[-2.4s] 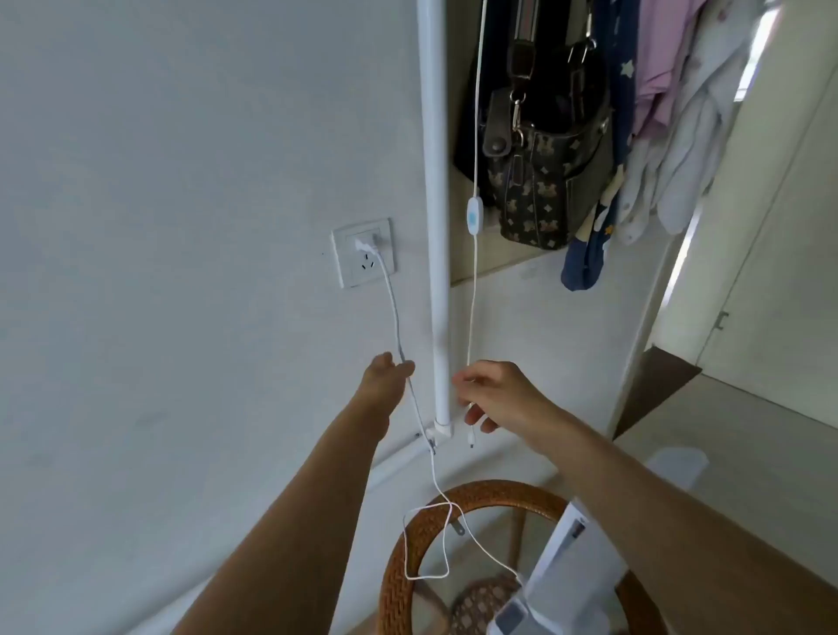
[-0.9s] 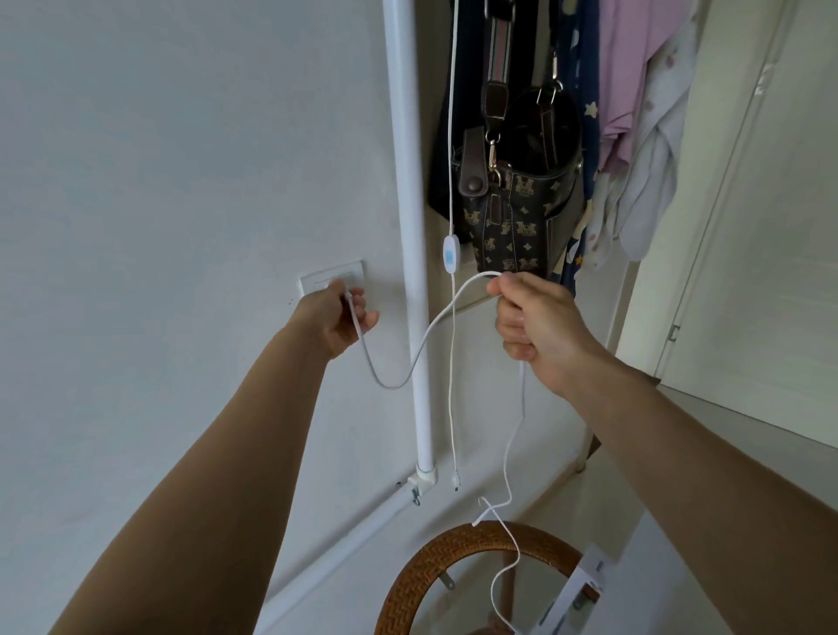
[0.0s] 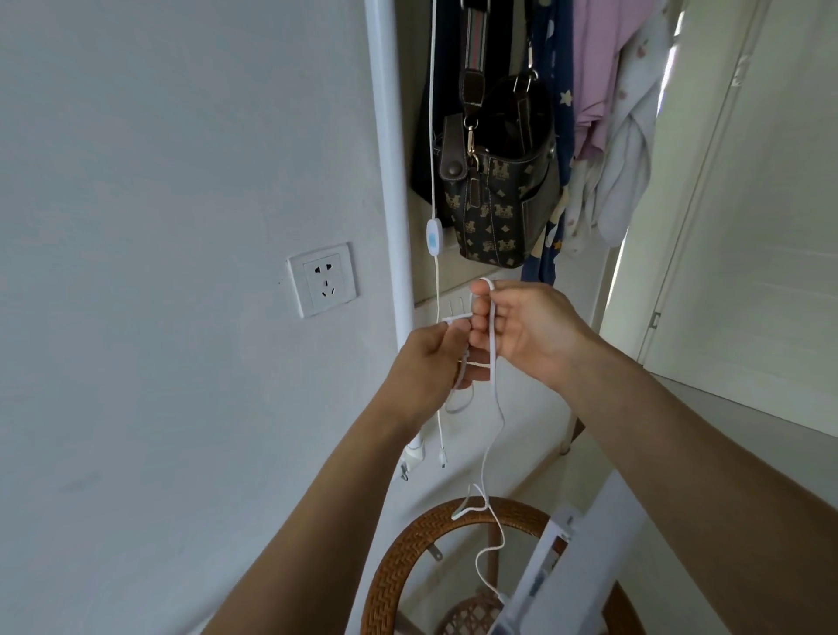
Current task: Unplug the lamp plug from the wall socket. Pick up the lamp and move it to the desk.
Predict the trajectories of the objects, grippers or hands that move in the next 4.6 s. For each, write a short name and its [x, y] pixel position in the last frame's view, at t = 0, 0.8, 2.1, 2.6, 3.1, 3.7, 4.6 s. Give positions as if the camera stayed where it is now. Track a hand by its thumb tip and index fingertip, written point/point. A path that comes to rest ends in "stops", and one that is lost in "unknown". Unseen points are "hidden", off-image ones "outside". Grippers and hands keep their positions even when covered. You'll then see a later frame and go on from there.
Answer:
white desk lamp: [550, 576] [550, 576] [550, 576] [551, 578] [552, 580] [612, 539] outside
white lamp plug with cord: [457, 323] [518, 404] [490, 542] [464, 500] [435, 449] [517, 432] outside
left hand: [459, 319]/[484, 341] [527, 405]/[556, 450] [519, 563]/[523, 576] [489, 519]/[488, 533] [459, 467]/[463, 473] [548, 455]/[546, 459] outside
right hand: [486, 295]/[466, 287] [546, 383]/[526, 390] [582, 606]/[575, 601] unknown

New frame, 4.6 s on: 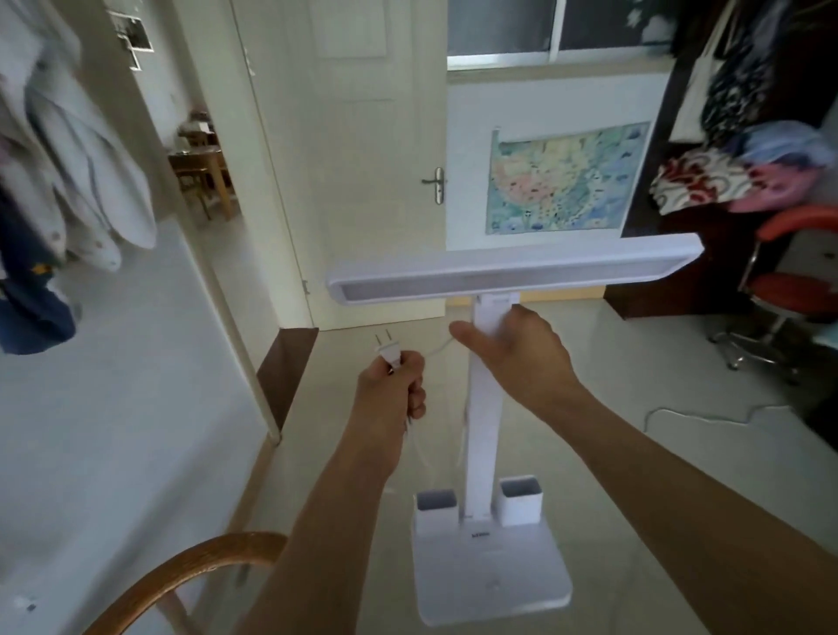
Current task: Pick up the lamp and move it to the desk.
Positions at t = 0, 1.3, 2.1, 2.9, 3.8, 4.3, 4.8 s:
white desk lamp: [484, 439] outside outside outside outside outside outside
white lamp plug with cord: [390, 354] [823, 245] outside outside outside outside outside
left hand: [421, 365]/[421, 368] outside outside outside outside outside outside
right hand: [453, 321]/[491, 345] outside outside outside outside outside outside

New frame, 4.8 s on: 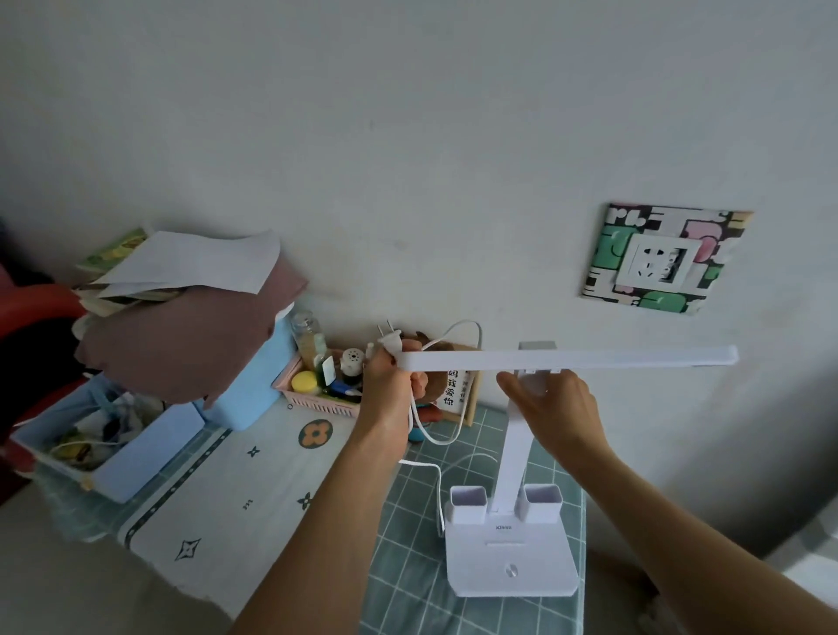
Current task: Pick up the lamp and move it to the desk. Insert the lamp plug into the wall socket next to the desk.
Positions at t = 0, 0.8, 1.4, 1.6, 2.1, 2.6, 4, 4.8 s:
white desk lamp: [513, 461] [508, 469] [509, 482] [509, 484] [506, 477] stops
white lamp plug with cord: [392, 343] [394, 356] [391, 379] [375, 384] [326, 319] [370, 234] [669, 268] [663, 254]
left hand: [409, 353]/[423, 355] [411, 364]/[424, 367] [408, 389]/[420, 389] [396, 396]/[410, 391] [348, 321]/[359, 332] [391, 258]/[412, 238] [484, 249]/[517, 246] [508, 267]/[494, 279]
right hand: [502, 370]/[544, 409] [491, 384]/[501, 411] [497, 409]/[516, 398] [501, 461]/[530, 464] [309, 430]/[315, 451] [373, 251]/[365, 286] [658, 267]/[659, 288] [656, 264]/[652, 278]

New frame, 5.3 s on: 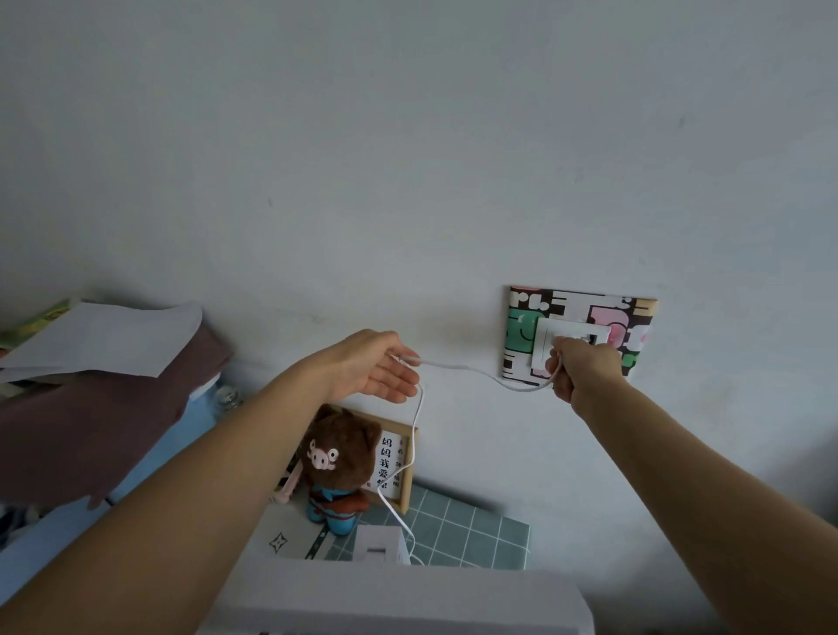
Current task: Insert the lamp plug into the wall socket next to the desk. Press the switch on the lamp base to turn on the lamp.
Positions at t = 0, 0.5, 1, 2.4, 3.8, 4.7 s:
left hand: [406, 352]/[417, 367] [429, 346]/[431, 349] [471, 370]/[467, 374] outside outside outside
right hand: [558, 351]/[556, 357] [558, 341]/[555, 347] [523, 411]/[525, 421] outside outside outside

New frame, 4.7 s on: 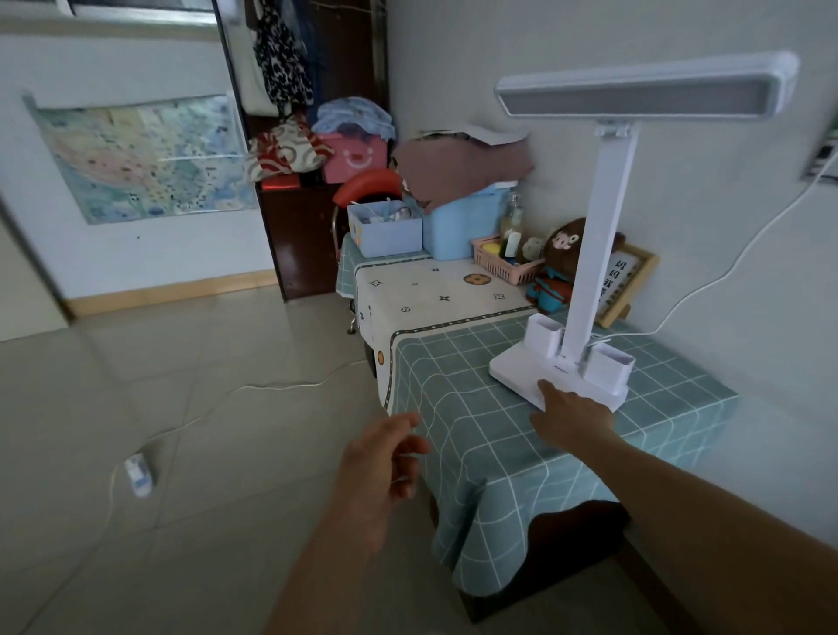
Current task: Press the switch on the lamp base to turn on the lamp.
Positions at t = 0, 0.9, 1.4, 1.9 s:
left hand: [408, 424]/[427, 420] [444, 357]/[457, 357] [438, 363]/[450, 364] [434, 371]/[448, 371]

